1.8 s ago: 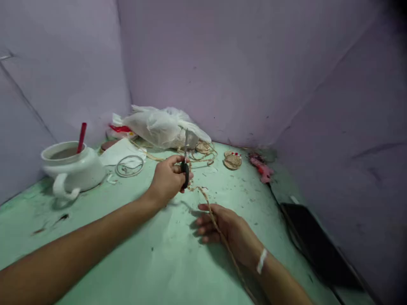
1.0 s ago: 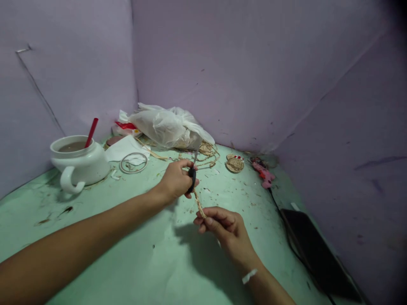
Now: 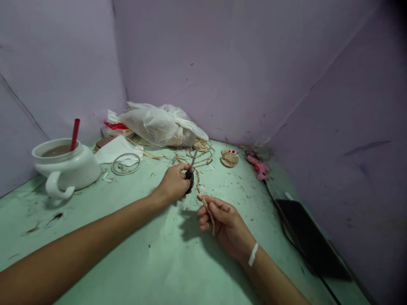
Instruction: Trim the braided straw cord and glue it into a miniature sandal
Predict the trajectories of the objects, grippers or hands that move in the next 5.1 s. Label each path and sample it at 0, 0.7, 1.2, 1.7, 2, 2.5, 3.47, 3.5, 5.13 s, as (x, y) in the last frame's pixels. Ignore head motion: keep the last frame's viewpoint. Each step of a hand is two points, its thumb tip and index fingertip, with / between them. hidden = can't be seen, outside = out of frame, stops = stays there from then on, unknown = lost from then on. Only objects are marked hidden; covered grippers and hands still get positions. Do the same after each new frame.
black-handled scissors: (191, 169) (187, 162) (203, 187) (202, 184) (208, 197) (207, 197) (197, 181) (197, 181) hidden
braided straw cord: (199, 191) (199, 196) (201, 209) (213, 192) (217, 191) (213, 191) (219, 182) (219, 182) (213, 184)
left hand: (193, 184)/(194, 172) (198, 174)/(193, 162) (202, 204)/(205, 191) (210, 198)/(206, 193) (197, 210)/(209, 190) (193, 208)/(207, 188) (193, 192)/(201, 183) (194, 193)/(202, 184) unknown
right hand: (208, 203)/(200, 199) (203, 211)/(200, 201) (201, 218)/(195, 215) (221, 196)/(216, 192) (225, 193)/(220, 191) (219, 198)/(215, 196) (223, 195)/(218, 192) (223, 195)/(218, 192) (220, 197)/(212, 193)

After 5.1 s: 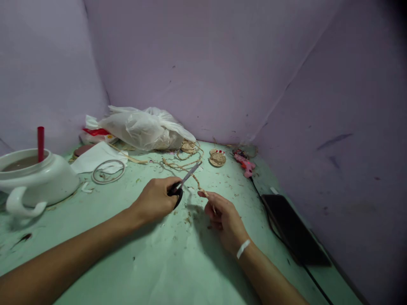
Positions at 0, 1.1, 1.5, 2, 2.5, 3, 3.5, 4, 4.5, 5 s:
black-handled scissors: hidden (191, 198) (190, 198) (190, 192) (188, 196) (186, 197) (181, 183) (186, 188) (190, 197) (188, 191)
right hand: (206, 198)/(199, 195) (204, 198)/(202, 194) (204, 198)/(203, 201) (205, 197)/(204, 193) (204, 201)/(203, 196) (206, 202)/(203, 199) (209, 201)/(208, 195) (209, 192)/(204, 192) stops

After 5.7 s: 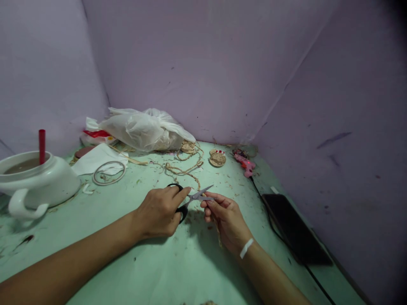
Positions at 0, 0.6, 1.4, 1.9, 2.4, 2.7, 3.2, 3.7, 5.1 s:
black-handled scissors: (191, 198) (190, 198) (183, 187) (187, 190) (192, 201) (192, 202) (192, 203) (176, 181) (175, 165)
braided straw cord: (199, 186) (198, 187) (202, 188) (207, 188) (200, 190) (199, 190) (199, 190) (199, 188) (189, 193)
left hand: (177, 210)/(191, 189) (173, 207)/(189, 189) (174, 199)/(187, 189) (174, 203)/(189, 190) (180, 213)/(193, 193) (179, 215)/(192, 194) (177, 215)/(192, 195) (185, 193)/(182, 184) (179, 180)/(178, 170)
right hand: (204, 200)/(203, 194) (204, 200)/(203, 196) (206, 201)/(206, 196) (208, 194)/(204, 195) (210, 197)/(218, 207) (206, 206)/(212, 209) (204, 206)/(211, 211) (203, 200)/(201, 210) (195, 203)/(199, 208)

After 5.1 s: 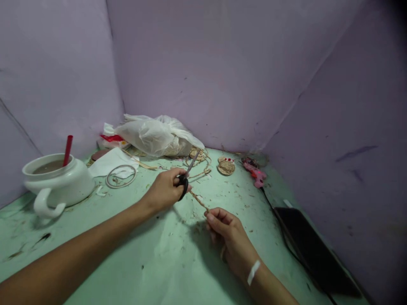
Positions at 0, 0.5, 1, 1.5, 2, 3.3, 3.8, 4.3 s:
black-handled scissors: (187, 173) (165, 188) (139, 206) stops
braided straw cord: (200, 202) (221, 191) (191, 207) (188, 212) (184, 232) (187, 221) (187, 221) (192, 229)
right hand: (205, 213)/(209, 218) (229, 198)/(224, 200) (202, 217)/(195, 218) (194, 250)/(196, 246) (184, 296)/(184, 301) (182, 260)/(177, 264) (174, 267)/(173, 269) (194, 245)/(181, 247)

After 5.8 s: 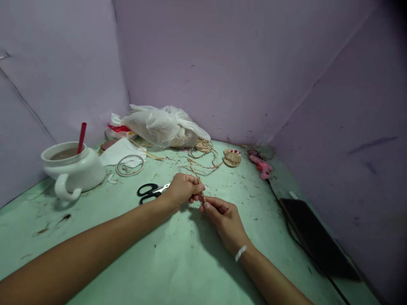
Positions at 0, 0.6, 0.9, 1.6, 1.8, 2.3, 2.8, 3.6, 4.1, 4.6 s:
black-handled scissors: (156, 191) (156, 191) (162, 191) (181, 182) (190, 176) (191, 180) (192, 181) (197, 187) (197, 190) (199, 192)
braided straw cord: (201, 193) (208, 187) (212, 185) (213, 183) (214, 180) (213, 180) (213, 182) (219, 177) (215, 180) (209, 183)
left hand: (206, 187)/(203, 192) (203, 182)/(200, 194) (149, 194)/(154, 193) (168, 186)/(181, 183) (192, 186)/(194, 179) (198, 192)/(193, 182) (198, 194)/(195, 184) (185, 197)/(199, 188) stops
right hand: (202, 202)/(196, 200) (208, 197)/(205, 196) (215, 192)/(212, 193) (216, 189)/(211, 192) (217, 189)/(213, 191) (216, 190)/(213, 190) (216, 191)/(212, 190) (223, 188)/(223, 186) (222, 189)/(218, 190) (217, 197)/(214, 195)

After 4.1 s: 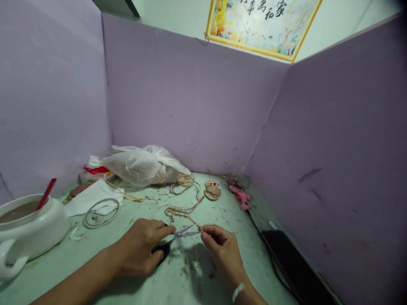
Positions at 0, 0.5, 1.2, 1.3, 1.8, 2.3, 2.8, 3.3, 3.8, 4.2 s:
black-handled scissors: (176, 237) (177, 240) (179, 243) (179, 242) (176, 245) (174, 244) (167, 212) (161, 216) (160, 197) (171, 210)
braided straw cord: (194, 222) (188, 227) (184, 231) (183, 231) (181, 234) (182, 235) (186, 228) (184, 229) (175, 232) (179, 246)
left hand: (159, 250)/(177, 234) (161, 253)/(179, 236) (158, 255)/(180, 237) (159, 255)/(181, 237) (157, 254)/(179, 242) (155, 253)/(176, 247) (165, 226)/(170, 216) (173, 224)/(168, 215) (167, 213)/(162, 197) (173, 225)/(174, 212)
right hand: (200, 232)/(198, 232) (196, 243)/(193, 240) (195, 249)/(190, 244) (196, 249)/(190, 244) (195, 252)/(188, 250) (195, 251)/(191, 251) (195, 241)/(196, 242) (192, 242)/(194, 240) (184, 249)/(184, 247) (178, 262)/(176, 266)

